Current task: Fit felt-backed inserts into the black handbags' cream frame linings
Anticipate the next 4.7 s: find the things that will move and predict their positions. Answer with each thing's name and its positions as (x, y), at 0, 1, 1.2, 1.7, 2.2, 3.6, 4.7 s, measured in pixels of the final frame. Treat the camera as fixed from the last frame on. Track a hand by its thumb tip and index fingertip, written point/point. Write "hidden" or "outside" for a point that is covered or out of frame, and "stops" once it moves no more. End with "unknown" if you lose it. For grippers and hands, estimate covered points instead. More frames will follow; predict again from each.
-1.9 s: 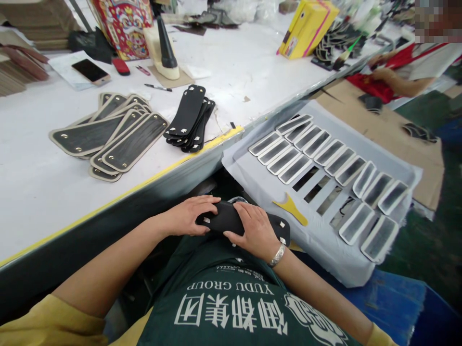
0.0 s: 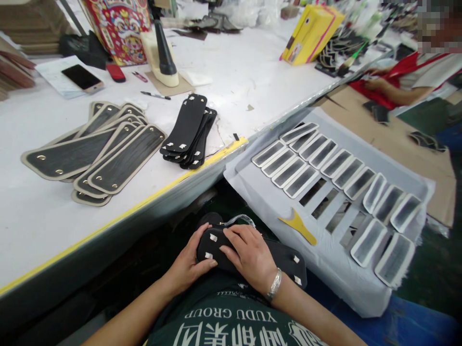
black handbag with pronged insert panel: (249, 256) (247, 255) (248, 256) (251, 264) (249, 264) (255, 262) (258, 263)
left hand: (214, 260)/(207, 224) (214, 256)/(211, 223) (221, 255)/(225, 230) (225, 247)/(228, 239) (232, 273)/(231, 240) (280, 282)/(287, 265) (275, 280)/(285, 261)
right hand: (223, 246)/(223, 232) (223, 231)/(227, 232) (229, 239)/(230, 232) (232, 241)/(231, 241) (231, 241)/(235, 237) (308, 267)/(301, 256) (313, 279)/(315, 294)

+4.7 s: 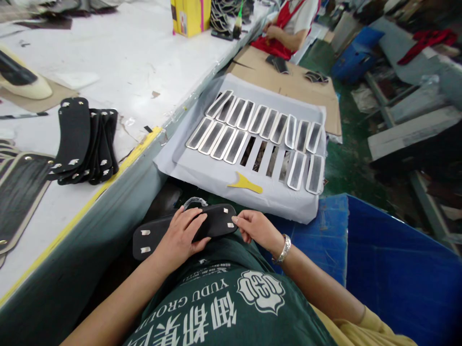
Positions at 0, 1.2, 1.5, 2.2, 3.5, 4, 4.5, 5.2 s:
left hand: (206, 235)/(207, 217) (199, 236)/(195, 211) (201, 236)/(200, 215) (201, 242)/(203, 220) (220, 234)/(223, 216) (220, 235)/(227, 219) (220, 238)/(230, 228) (219, 242)/(226, 230)
right hand: (232, 218)/(239, 228) (231, 215)/(237, 224) (232, 214)/(238, 222) (233, 218)/(240, 226) (241, 216)/(247, 224) (240, 217)/(246, 224) (238, 220)/(245, 224) (241, 224)/(230, 213)

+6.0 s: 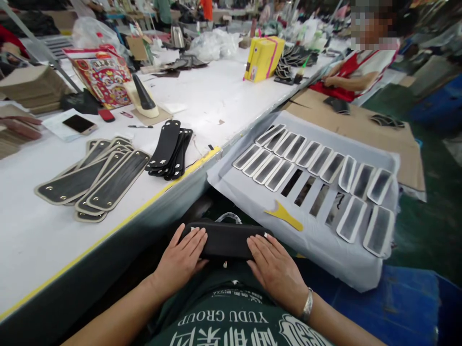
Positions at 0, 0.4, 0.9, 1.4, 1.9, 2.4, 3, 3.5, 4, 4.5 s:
black handbag with pronged insert panel: (227, 241) (229, 239) (226, 241) (228, 244) (228, 244) (230, 240) (228, 238) (227, 239) (225, 236) (217, 237)
left hand: (209, 257)/(211, 238) (212, 254)/(213, 236) (213, 266)/(221, 254) (202, 264)/(213, 253) (213, 269)/(220, 253) (216, 253)/(218, 235) (217, 247)/(217, 223) (213, 251)/(217, 214) (206, 251)/(185, 214) (207, 252)/(180, 229)
right hand: (252, 259)/(248, 241) (219, 258)/(214, 237) (243, 267)/(231, 254) (261, 271)/(245, 257) (228, 268)/(220, 247) (233, 255)/(226, 236) (224, 250)/(226, 225) (227, 255)/(230, 227) (219, 255)/(226, 224) (212, 254)/(220, 228)

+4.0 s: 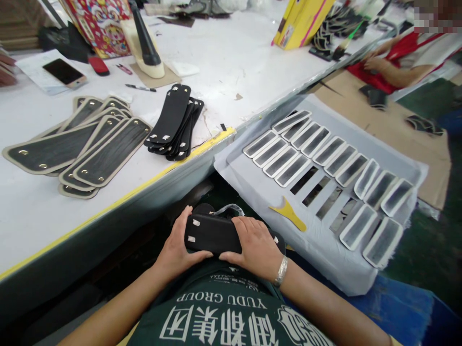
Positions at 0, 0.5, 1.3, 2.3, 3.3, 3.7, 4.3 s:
black handbag with pronged insert panel: (231, 236) (222, 235) (231, 247) (234, 247) (229, 245) (236, 249) (234, 250)
left hand: (208, 249)/(188, 206) (209, 251)/(180, 220) (206, 249)/(187, 225) (202, 245)/(189, 225) (200, 245)/(188, 224) (185, 230)/(190, 227) (194, 233)/(192, 225)
right hand: (222, 257)/(233, 223) (215, 255)/(225, 225) (257, 260)/(252, 227) (247, 239)/(241, 225) (221, 233)/(218, 216) (210, 252)/(200, 233) (224, 283)/(223, 253)

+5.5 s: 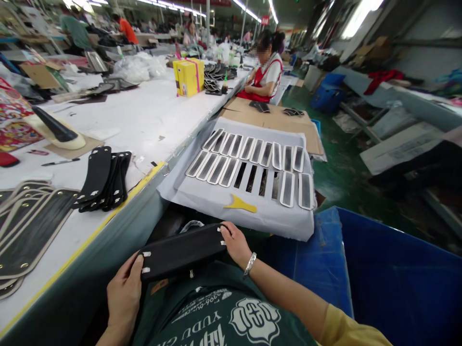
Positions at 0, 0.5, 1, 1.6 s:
left hand: (142, 257)/(140, 251) (139, 261)/(141, 249) (135, 250)/(141, 247) (135, 264)/(138, 248)

